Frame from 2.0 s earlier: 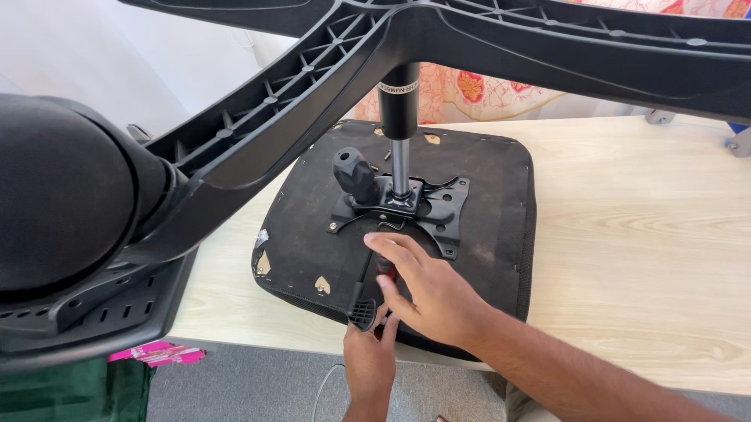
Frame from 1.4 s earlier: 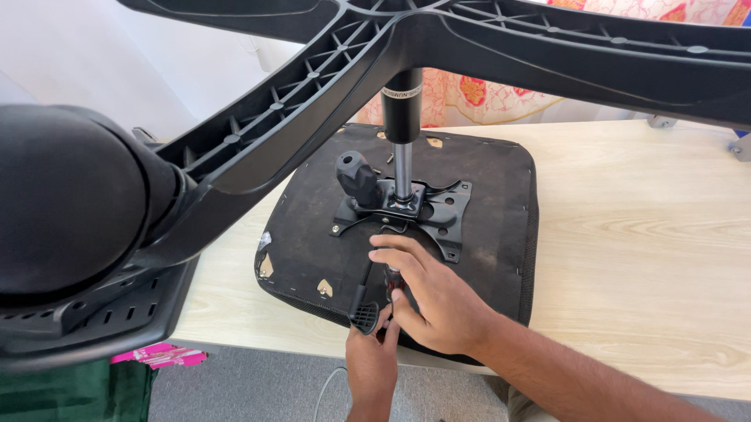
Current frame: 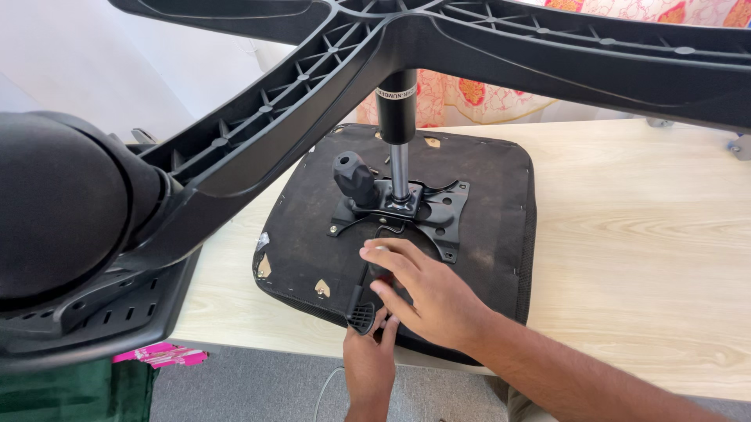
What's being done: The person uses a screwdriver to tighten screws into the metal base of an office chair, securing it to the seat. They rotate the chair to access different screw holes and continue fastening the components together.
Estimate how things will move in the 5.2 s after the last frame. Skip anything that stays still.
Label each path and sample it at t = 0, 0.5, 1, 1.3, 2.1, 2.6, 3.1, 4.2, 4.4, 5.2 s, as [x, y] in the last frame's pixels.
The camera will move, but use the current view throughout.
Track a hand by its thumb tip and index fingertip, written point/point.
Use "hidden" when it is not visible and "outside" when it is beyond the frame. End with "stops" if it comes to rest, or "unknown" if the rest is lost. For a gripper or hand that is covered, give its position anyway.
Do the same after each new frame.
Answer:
right hand: [379, 290]/[367, 253] [382, 291]/[376, 252] [383, 286]/[375, 248] [391, 281]/[375, 239] [376, 295]/[370, 253] [393, 288]/[372, 249] [375, 298]/[364, 258] [388, 285]/[366, 245] [375, 296]/[367, 258] [379, 294]/[368, 251]

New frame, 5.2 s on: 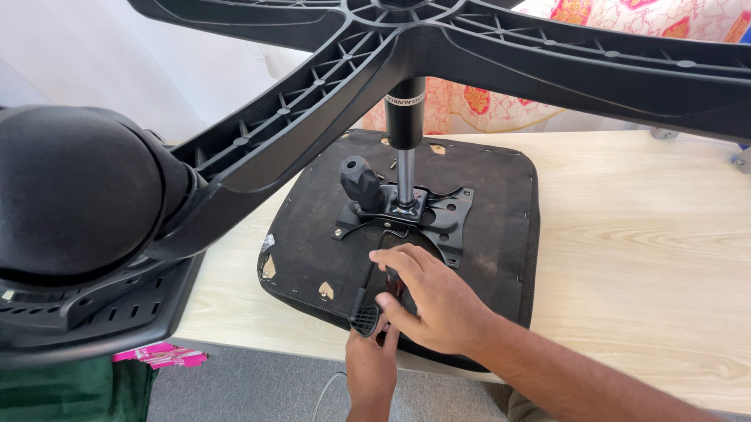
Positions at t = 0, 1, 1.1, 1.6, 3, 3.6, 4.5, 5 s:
right hand: [383, 296]/[373, 253] [391, 290]/[382, 252] [402, 290]/[376, 245] [383, 294]/[373, 254] [389, 286]/[372, 253] [389, 284]/[376, 250] [378, 298]/[367, 254] [388, 284]/[375, 239]

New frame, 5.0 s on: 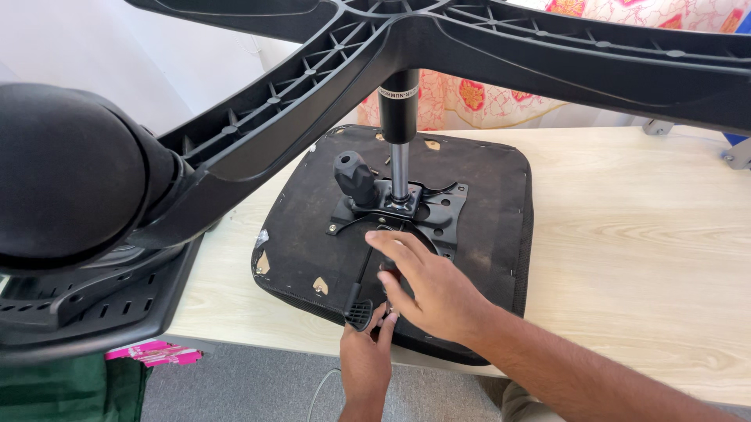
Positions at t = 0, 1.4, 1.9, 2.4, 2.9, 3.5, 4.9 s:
red and black screwdriver: [390, 271] [392, 278] [395, 273] [390, 280] [391, 285] [462, 245] [497, 292]
left hand: [394, 317]/[390, 306] [396, 319]/[392, 306] [395, 315]/[392, 304] [394, 321]/[389, 306] [395, 324]/[387, 306] [410, 351]/[390, 317] [465, 332]/[466, 352]
right hand: [385, 280]/[372, 235] [375, 288]/[372, 254] [395, 281]/[379, 239] [373, 294]/[375, 250] [375, 299]/[375, 255] [442, 248]/[446, 227] [485, 301]/[484, 258]

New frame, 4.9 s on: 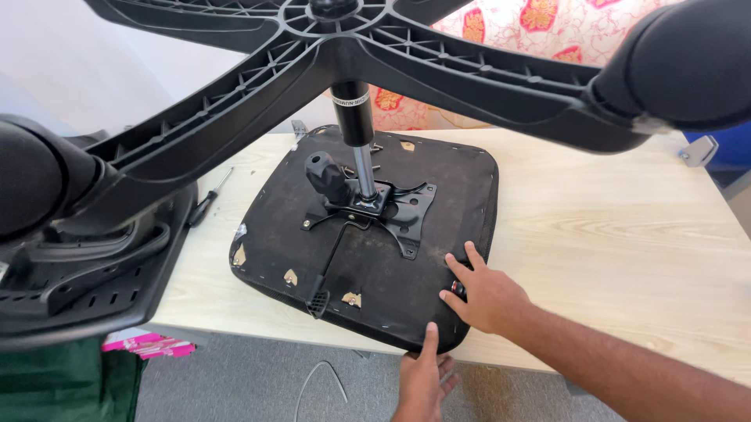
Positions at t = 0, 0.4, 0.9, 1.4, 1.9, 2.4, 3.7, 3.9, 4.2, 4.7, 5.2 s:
black office chair (seat with wheeled base): [367, 202] [392, 207] [402, 205] [363, 214] [368, 201] [372, 206] [384, 204] [394, 204] [402, 209] [390, 210] [384, 208]
red and black screwdriver: [459, 288] [480, 319] [533, 337] [502, 243] [547, 281] [542, 314] [528, 343] [533, 346] [523, 364] [517, 366] [505, 352]
left hand: [431, 326]/[435, 345] [408, 340]/[410, 352] [369, 349]/[372, 362] [322, 353]/[309, 363] [295, 323]/[274, 321] [286, 311]/[269, 309] [280, 280]/[270, 274] [282, 280]/[274, 274] [281, 278]/[274, 274] [275, 280]/[270, 276] [263, 282]/[260, 279]
right hand: [446, 296]/[450, 256] [473, 339]/[465, 284] [518, 351]/[463, 323] [488, 245]/[490, 240] [493, 228]/[504, 227] [492, 244]/[510, 245] [487, 271]/[507, 262] [492, 275]/[512, 266] [490, 285]/[512, 278] [485, 286]/[508, 277] [481, 283]/[499, 277]

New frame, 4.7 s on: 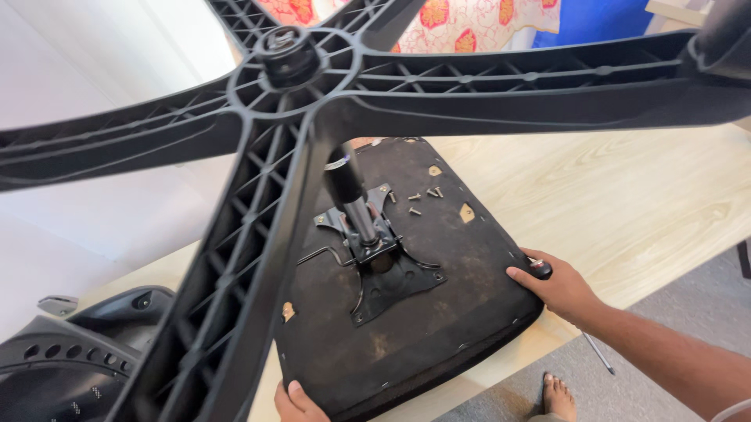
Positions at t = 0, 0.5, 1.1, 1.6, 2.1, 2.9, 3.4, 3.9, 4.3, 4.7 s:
red and black screwdriver: [580, 331] [562, 325] [564, 293] [469, 282] [471, 284] [436, 247] [479, 295] [437, 258] [459, 255] [451, 235]
small metal screw: [414, 212] [414, 212] [414, 212] [414, 212] [414, 212] [420, 250] [423, 272] stops
left hand: [291, 382]/[281, 380] [279, 391]/[271, 389] [286, 389]/[274, 387] [316, 415]/outside [386, 394]/[370, 388] [394, 360]/[365, 348] [407, 326]/[399, 313] [404, 321]/[395, 312] [410, 321]/[400, 311] [453, 316]/[435, 280]
right hand: [509, 273]/[519, 252] [507, 272]/[511, 256] [507, 271]/[509, 248] [457, 288]/[457, 265] [461, 289]/[459, 268] [436, 253]/[432, 245] [427, 270]/[425, 268] [423, 273]/[428, 266] [451, 203]/[452, 214] [467, 186]/[457, 205]

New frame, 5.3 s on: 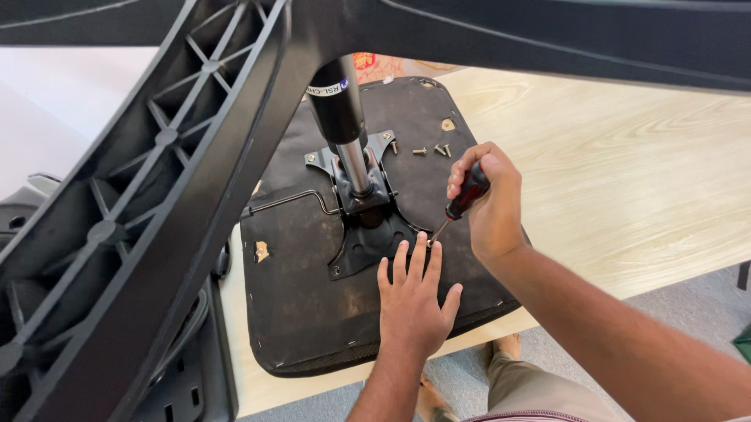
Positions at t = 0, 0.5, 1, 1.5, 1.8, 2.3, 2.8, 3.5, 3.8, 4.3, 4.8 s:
red and black screwdriver: [462, 199] [454, 196] [439, 193] [434, 192] [428, 198] [421, 191] [433, 206] [433, 200] [437, 204] stops
left hand: [456, 288]/[434, 243] [456, 288]/[434, 243] [457, 288]/[435, 243] [458, 291]/[434, 245] [459, 290]/[435, 246] [459, 289]/[435, 247] [453, 289]/[431, 245] [400, 266]/[376, 235] [357, 183]/[333, 153] [307, 122]/[276, 129] [278, 115]/[277, 110]
right hand: [488, 159]/[466, 170] [427, 181]/[449, 159] [417, 195]/[423, 155] [423, 198]/[414, 156] [416, 207]/[412, 158] [412, 206]/[410, 161] [419, 214]/[427, 166] [418, 211]/[422, 165] [420, 212]/[423, 168] stops

